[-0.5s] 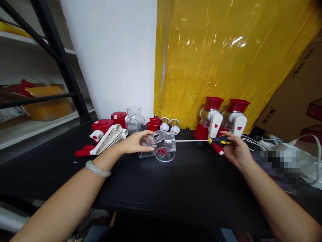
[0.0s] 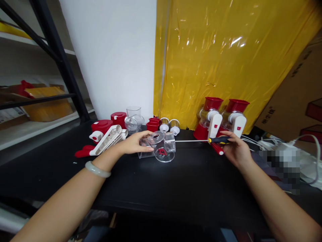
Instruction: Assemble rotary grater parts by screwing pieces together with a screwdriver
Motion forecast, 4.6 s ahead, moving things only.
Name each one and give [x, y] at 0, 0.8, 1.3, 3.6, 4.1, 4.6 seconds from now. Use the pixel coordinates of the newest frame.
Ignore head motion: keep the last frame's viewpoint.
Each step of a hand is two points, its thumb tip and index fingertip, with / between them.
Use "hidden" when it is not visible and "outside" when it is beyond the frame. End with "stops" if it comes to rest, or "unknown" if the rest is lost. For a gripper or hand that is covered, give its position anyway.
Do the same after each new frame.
right hand: [227, 139]/[223, 133] [221, 132]/[222, 134] [225, 131]/[221, 136] unknown

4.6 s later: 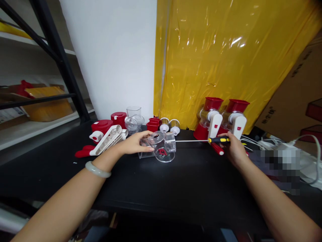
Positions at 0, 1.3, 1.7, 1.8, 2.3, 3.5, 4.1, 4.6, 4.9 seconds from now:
right hand: [225, 131]/[220, 136] [226, 134]/[224, 134] [226, 131]/[223, 135] [225, 132]/[224, 134] [232, 131]/[225, 134] [226, 135]/[224, 135] [224, 132]/[224, 136] [225, 130]/[223, 137] [222, 131]/[222, 136]

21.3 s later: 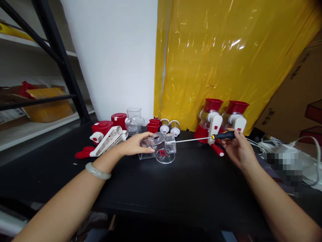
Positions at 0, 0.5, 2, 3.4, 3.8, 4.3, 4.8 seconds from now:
right hand: [234, 131]/[228, 130] [231, 132]/[231, 130] [229, 134]/[234, 129] stops

